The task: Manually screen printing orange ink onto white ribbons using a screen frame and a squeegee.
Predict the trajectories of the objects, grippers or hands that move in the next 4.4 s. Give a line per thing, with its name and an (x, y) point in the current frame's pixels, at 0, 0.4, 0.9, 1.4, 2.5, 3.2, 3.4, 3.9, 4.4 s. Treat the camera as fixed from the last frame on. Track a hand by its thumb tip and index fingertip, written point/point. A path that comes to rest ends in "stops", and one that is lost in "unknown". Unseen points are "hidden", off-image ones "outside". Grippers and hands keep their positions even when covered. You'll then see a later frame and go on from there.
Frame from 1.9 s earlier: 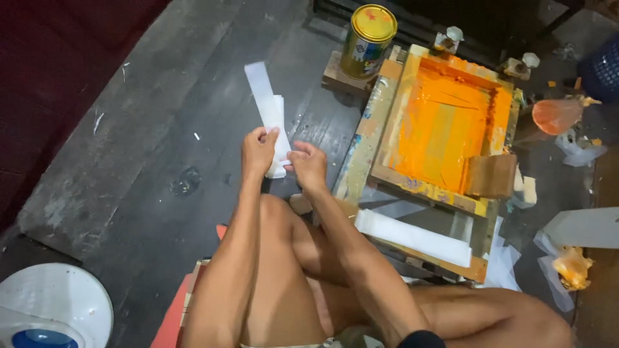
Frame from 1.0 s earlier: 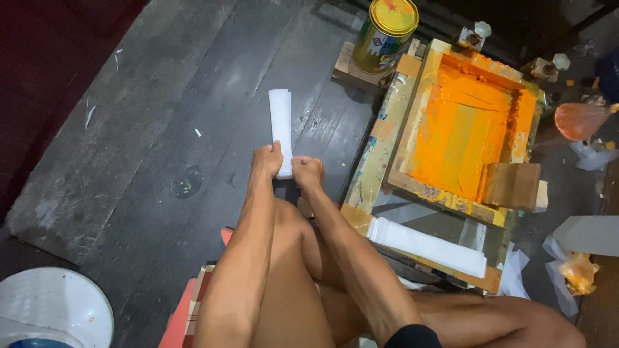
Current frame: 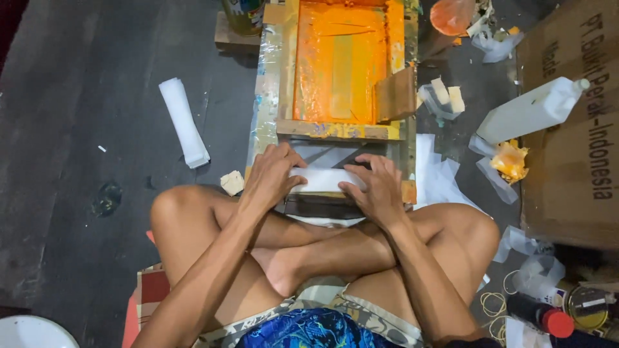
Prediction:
wooden screen frame with orange ink: (341, 64) (341, 64) (341, 64) (341, 64) (339, 63) (350, 27) (352, 20) (356, 12) (355, 11)
white ribbon strip: (326, 180) (328, 171) (334, 180) (379, 157) (367, 154) (343, 127) (343, 112) (338, 103) (339, 99)
left hand: (303, 182)/(303, 170) (307, 159)/(313, 157) (297, 168)/(300, 156) (367, 188)/(361, 148) (293, 146)/(268, 116) (287, 77)/(267, 56) (286, 56)/(267, 39) (285, 43)/(271, 25) (285, 40)/(271, 25)
right hand: (342, 185)/(346, 169) (356, 176)/(357, 167) (387, 172)/(382, 160) (395, 154)/(402, 131) (368, 148)/(365, 144) (358, 128)/(371, 123) (338, 155)/(340, 151) (334, 148)/(338, 133) (334, 140)/(338, 122)

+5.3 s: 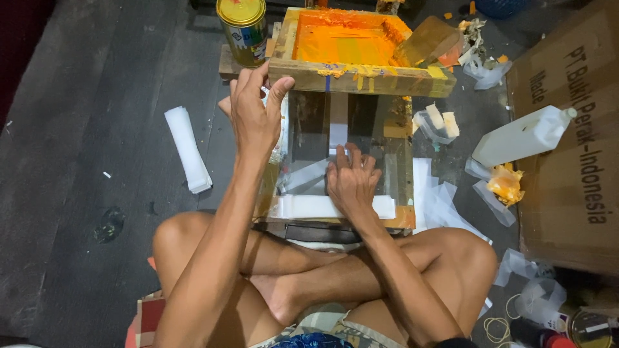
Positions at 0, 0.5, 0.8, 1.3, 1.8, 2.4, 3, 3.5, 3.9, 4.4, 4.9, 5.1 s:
wooden screen frame with orange ink: (352, 50) (343, 82) (339, 91) stops
wooden squeegee: (428, 42) (428, 42) (428, 42) (390, 119) (342, 70) (344, 143) (343, 69) (342, 141) (343, 99) (338, 112) (343, 140) (346, 91)
left hand: (289, 81)/(275, 65) (291, 144)/(275, 128) (290, 163)/(277, 143) (302, 110)/(282, 101) stops
right hand: (333, 165)/(338, 147) (335, 180)/(334, 178) (336, 179)/(334, 174) (380, 131)/(394, 129) (345, 80)/(340, 72) (353, 155)/(342, 146) (347, 81)/(339, 69) (358, 154)/(344, 144) (341, 121)/(330, 111) (347, 125)/(332, 115) (357, 155)/(345, 143) (349, 113)/(341, 101)

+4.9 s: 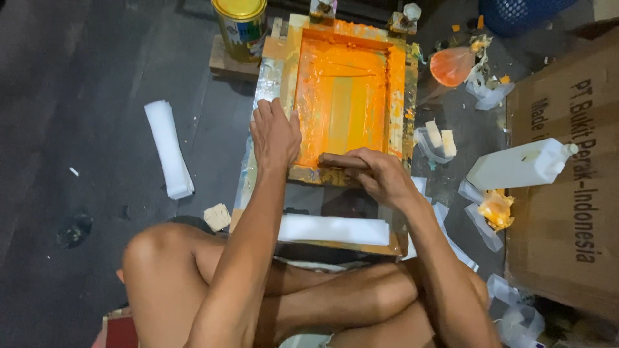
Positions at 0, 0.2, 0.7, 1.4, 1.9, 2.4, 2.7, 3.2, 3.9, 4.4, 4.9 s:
wooden squeegee: (344, 162) (350, 108) (340, 151) (347, 93) (340, 159) (347, 138) (342, 86) (340, 167) (342, 85) (343, 166) (351, 120)
right hand: (355, 173)/(344, 159) (350, 127)/(342, 114) (354, 158)/(341, 143) (341, 100)/(336, 85) (355, 169)/(342, 154) (351, 145)/(335, 130) (346, 94)/(340, 78) (355, 174)/(341, 162) (351, 94)/(340, 79) (361, 175)/(345, 161) (366, 131)/(353, 113)

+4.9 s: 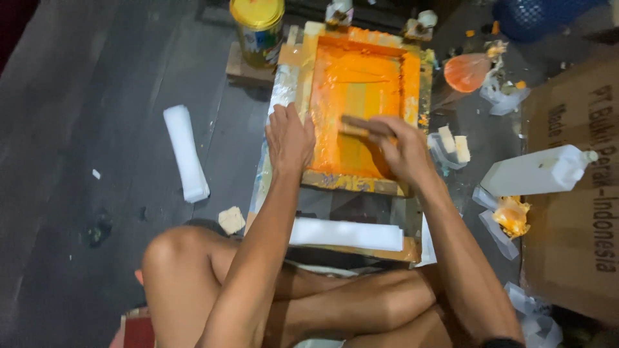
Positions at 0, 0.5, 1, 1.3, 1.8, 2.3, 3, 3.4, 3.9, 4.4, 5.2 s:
wooden squeegee: (366, 127) (358, 128) (354, 178) (364, 120) (356, 142) (357, 168) (351, 138) (352, 174) (360, 91) (356, 169) (359, 100)
right hand: (380, 137)/(368, 119) (361, 135)/(356, 124) (361, 179)/(352, 172) (369, 131)/(363, 116) (362, 150)/(351, 137) (366, 178)/(351, 166) (360, 144)/(346, 133) (365, 178)/(354, 171) (372, 100)/(359, 87) (368, 174)/(355, 165) (367, 106)/(359, 93)

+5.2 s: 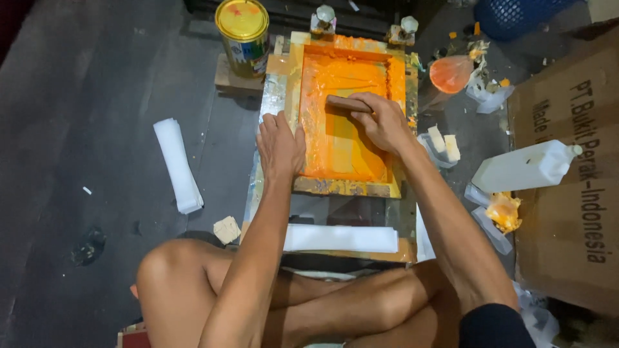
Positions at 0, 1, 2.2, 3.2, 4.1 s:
wooden screen frame with orange ink: (346, 114) (346, 114) (346, 114) (345, 116) (356, 93)
wooden squeegee: (349, 105) (357, 101) (394, 153) (402, 154) (402, 154)
left hand: (301, 127)/(284, 117) (302, 127)/(285, 116) (300, 127)/(283, 117) (304, 190)/(279, 149) (310, 134)/(274, 102)
right hand: (358, 110)/(349, 98) (366, 107)/(354, 94) (394, 157)/(396, 168) (393, 207)/(392, 202) (345, 207)/(344, 184)

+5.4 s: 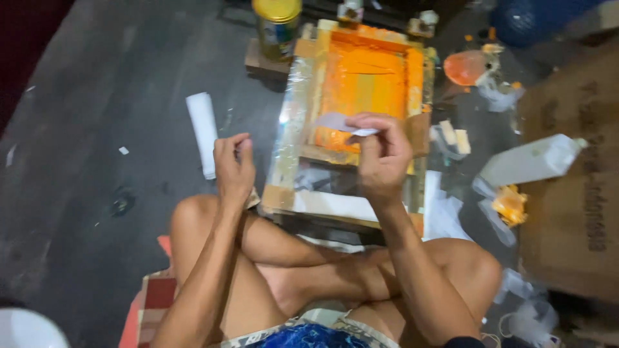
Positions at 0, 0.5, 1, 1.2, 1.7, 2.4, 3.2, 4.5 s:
white ribbon strip: (343, 124) (206, 114) (217, 131) (217, 131) (214, 132) hidden hidden hidden
white ribbon strip: hidden hidden hidden hidden hidden hidden (330, 199) (401, 153)
left hand: (247, 143)/(247, 136) (205, 135)/(211, 137) (210, 143)/(208, 148) (206, 135)/(201, 140) (208, 129)/(207, 136) (276, 163)/(280, 162) (313, 191)/(307, 196) (341, 193)/(343, 194)
right hand: (365, 126)/(359, 126) (227, 153)/(220, 137) (235, 150)/(238, 145) (238, 145)/(238, 143) (223, 140)/(219, 124) (324, 174)/(314, 157) (338, 200)/(340, 189) (395, 166)/(391, 162)

